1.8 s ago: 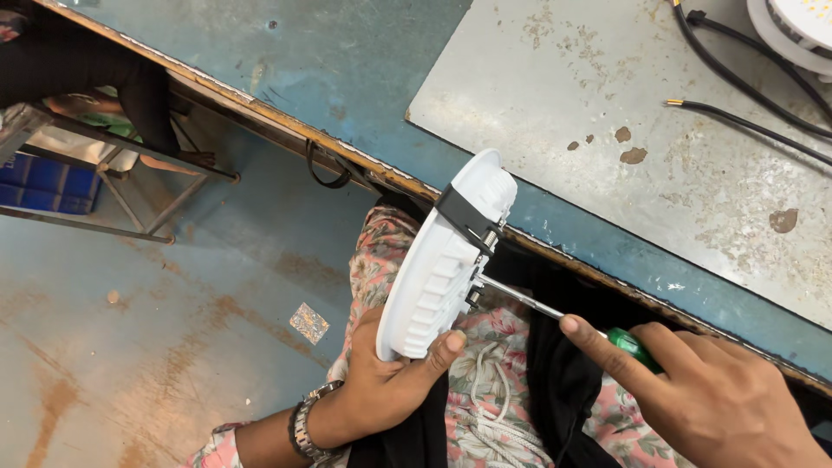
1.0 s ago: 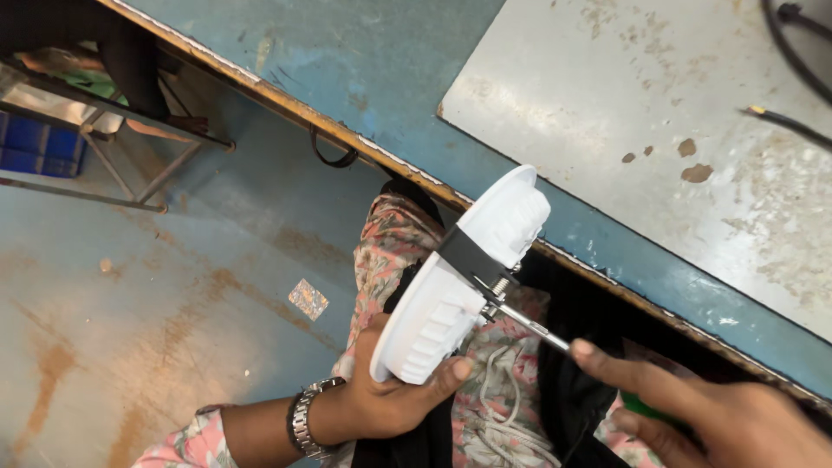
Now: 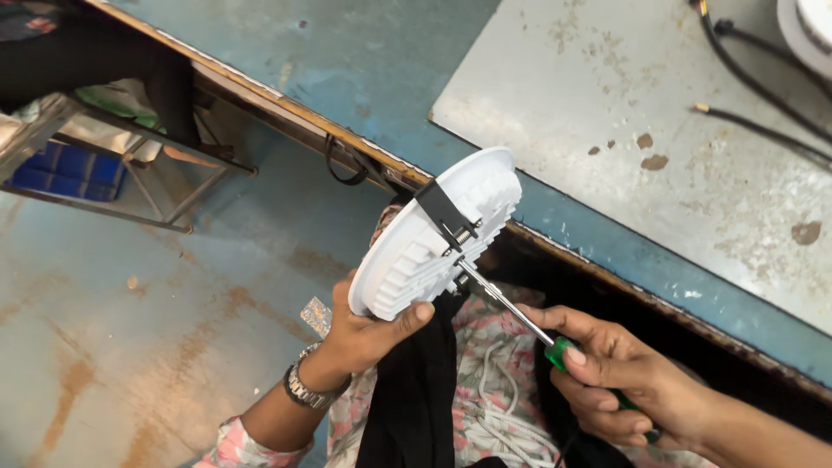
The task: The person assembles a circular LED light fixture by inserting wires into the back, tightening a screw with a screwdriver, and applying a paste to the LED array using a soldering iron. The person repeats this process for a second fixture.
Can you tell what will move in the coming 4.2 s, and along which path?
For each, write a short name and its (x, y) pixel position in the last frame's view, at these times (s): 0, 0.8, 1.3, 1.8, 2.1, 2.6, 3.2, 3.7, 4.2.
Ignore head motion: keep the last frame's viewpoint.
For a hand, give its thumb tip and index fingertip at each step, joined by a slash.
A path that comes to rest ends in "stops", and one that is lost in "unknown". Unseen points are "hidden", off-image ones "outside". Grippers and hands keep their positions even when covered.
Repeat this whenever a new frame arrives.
round white LED light fixture: (437, 235) (423, 230) (427, 234) (482, 233) (525, 243) (532, 240) (537, 240) (544, 245) (535, 243)
green-handled screwdriver: (554, 346) (556, 104) (573, 78) stops
short black cable: (767, 134) (767, 134) (733, 125) (644, 225) (581, 297) (579, 279) (573, 271) (579, 275) (567, 275)
left hand: (427, 308)/(423, 257) (387, 292)/(384, 225) (407, 304)/(403, 239) (471, 305)/(476, 250) (516, 323)/(519, 304) (528, 320)/(533, 300) (535, 321)/(537, 303) (542, 325)/(542, 306) (535, 321)/(537, 305)
right hand: (566, 352)/(526, 330) (574, 109)/(562, 62) (746, 142)/(756, 123) (776, 181)/(762, 187) (577, 292)/(587, 273) (583, 279)/(590, 279) (580, 277)/(589, 274) (585, 280)/(596, 282) (571, 291)/(581, 275)

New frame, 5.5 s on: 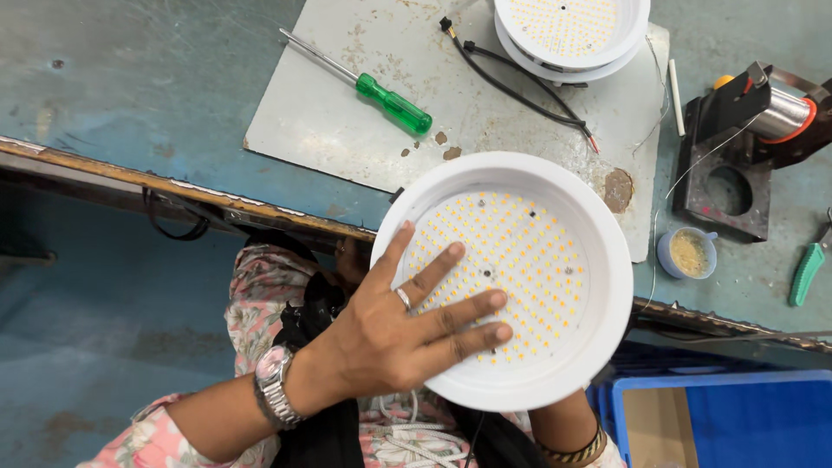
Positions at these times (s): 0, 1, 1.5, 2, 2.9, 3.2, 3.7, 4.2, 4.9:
round white LED light fixture: (502, 281) (286, 117) (282, 118) (355, 147) (413, 194) (442, 215) (526, 274) (498, 209) (498, 203)
short black cable: hidden (431, 197) (430, 190) (447, 215) (441, 222) hidden hidden hidden hidden
left hand: (468, 345)/(509, 330) (337, 176)/(293, 144) (342, 189)/(296, 158) (375, 225)/(375, 204) (419, 268)/(411, 268) (439, 291)/(441, 257) (483, 327)/(528, 318) (478, 260)/(508, 244) (482, 303)/(495, 242)
right hand: (493, 283)/(495, 264) (540, 304)/(470, 260) (542, 259)/(493, 303) (479, 267)/(482, 204) (446, 219)/(458, 212) (474, 246)/(481, 249) (523, 269)/(515, 245) (659, 267)/(665, 249) (504, 209)/(503, 189)

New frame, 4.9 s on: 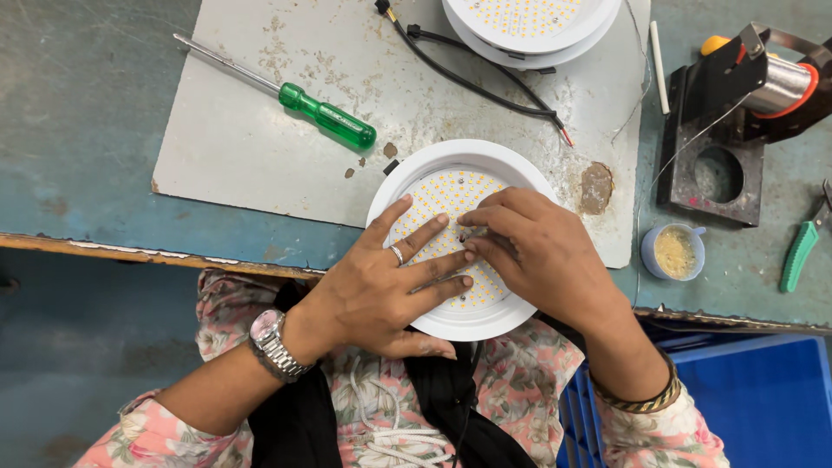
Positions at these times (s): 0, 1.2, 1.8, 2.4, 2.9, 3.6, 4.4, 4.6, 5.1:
round white LED light fixture: (464, 239) (453, 226) (445, 168) (456, 159) (450, 158) (455, 162) (447, 154) (449, 156) (453, 207)
short black cable: hidden (464, 356) (413, 293) (420, 281) (410, 277) (416, 279) (422, 274) (423, 276) (444, 330)
left hand: (455, 356)/(465, 282) (416, 284)/(435, 276) (453, 179)/(434, 148) (439, 156)/(433, 157) (435, 156)/(434, 150) (434, 159)/(424, 157) (443, 146)/(429, 145) (439, 151)/(431, 144) (449, 207)/(445, 197)
right hand: (472, 245)/(469, 223) (498, 238)/(487, 216) (450, 257)/(434, 234) (397, 401)/(390, 393) (397, 412)/(378, 375) (488, 182)/(456, 164) (488, 171)/(447, 136) (487, 173)/(451, 134) (502, 221)/(468, 201)

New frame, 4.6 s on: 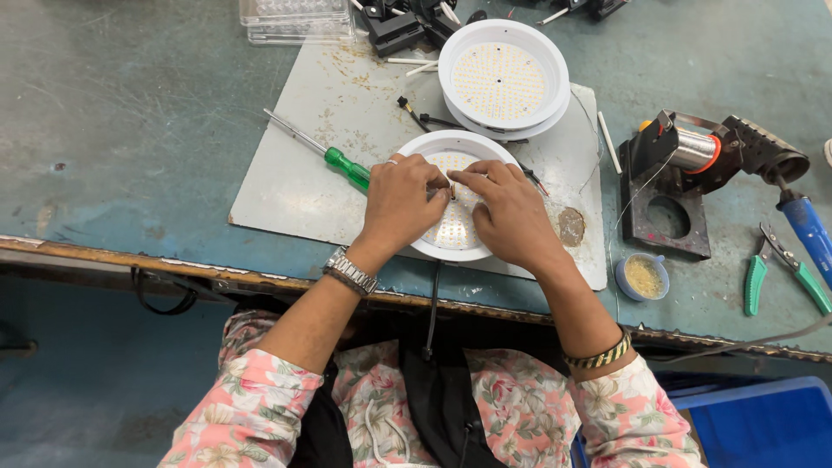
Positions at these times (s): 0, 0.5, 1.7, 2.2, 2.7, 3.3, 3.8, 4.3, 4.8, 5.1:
round white LED light fixture: (454, 196) (458, 233) (465, 251) (456, 255) (463, 282) (481, 279) stops
short black cable: (434, 296) (453, 341) (467, 351) hidden hidden (476, 393) stops
small blue cup of flux paste: (642, 277) (642, 277) (642, 277) (642, 277) (642, 277) (645, 287) (500, 264) (497, 266) stops
left hand: (446, 194)/(439, 190) (455, 233)/(452, 226) (455, 259)/(456, 254) (449, 263)/(444, 256) (457, 285)/(457, 278) (471, 289)/(468, 285) stops
right hand: (484, 208)/(455, 177) (498, 245)/(470, 227) (523, 281)/(505, 266) (525, 292)/(514, 274) (619, 314)/(700, 264) (617, 314)/(754, 285) (507, 301)/(554, 235) (509, 309)/(560, 241) stops

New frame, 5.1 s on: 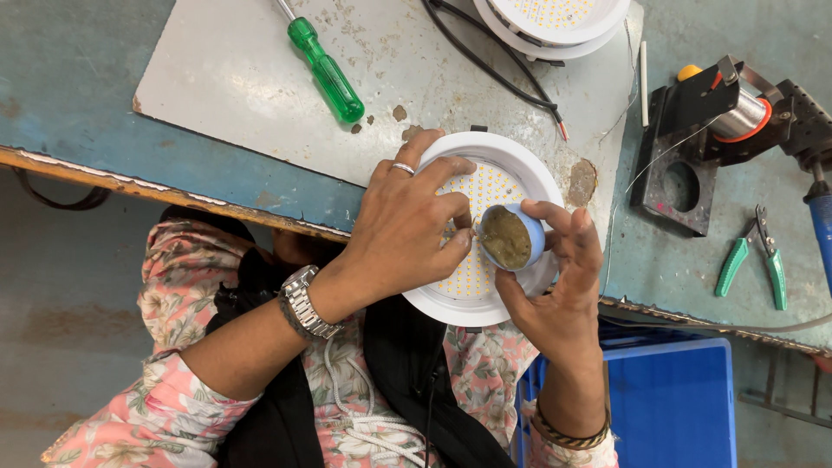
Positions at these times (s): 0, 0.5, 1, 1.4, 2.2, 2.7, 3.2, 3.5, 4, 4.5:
small blue cup of flux paste: (511, 237) (641, 246) (648, 243) (643, 237) stops
blue soldering iron: (820, 212) (820, 212) (820, 212) (820, 212) (750, 244) (685, 274) (670, 262) stops
right hand: (496, 264)/(584, 214) (599, 264)/(761, 264) (609, 261)/(732, 253) (710, 267)/(796, 275) (810, 351)/(789, 335) (645, 250)/(659, 260) (628, 241)/(642, 242) (622, 241)/(633, 247) stops

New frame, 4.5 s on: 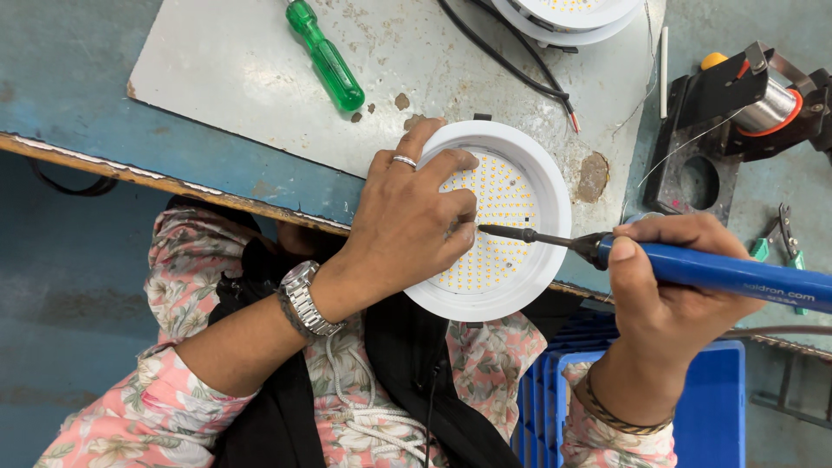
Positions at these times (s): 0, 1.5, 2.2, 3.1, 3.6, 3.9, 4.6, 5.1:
round white LED light fixture: (473, 221) (478, 222) (467, 221) (467, 219) (457, 211) (459, 205) (460, 192) (459, 196)
short black cable: (442, 351) hidden (462, 351) (460, 342) (462, 333) (464, 325) stops
blue soldering iron: (666, 261) (576, 279) (608, 217) (601, 206) (585, 165) (604, 181) (593, 182) (587, 187)
left hand: (464, 226)/(456, 221) (467, 217)/(490, 186) (444, 230)/(464, 206) (431, 230)/(461, 215) (437, 214)/(455, 219) (449, 208)/(451, 204) (460, 189)/(464, 162) (430, 198)/(444, 195)
right hand: (624, 239)/(636, 242) (492, 283)/(550, 269) (530, 241)/(586, 209) (530, 242)/(585, 204) (526, 206)/(570, 167) (515, 229)/(582, 188) (523, 223)/(574, 183) (520, 224)/(572, 185)

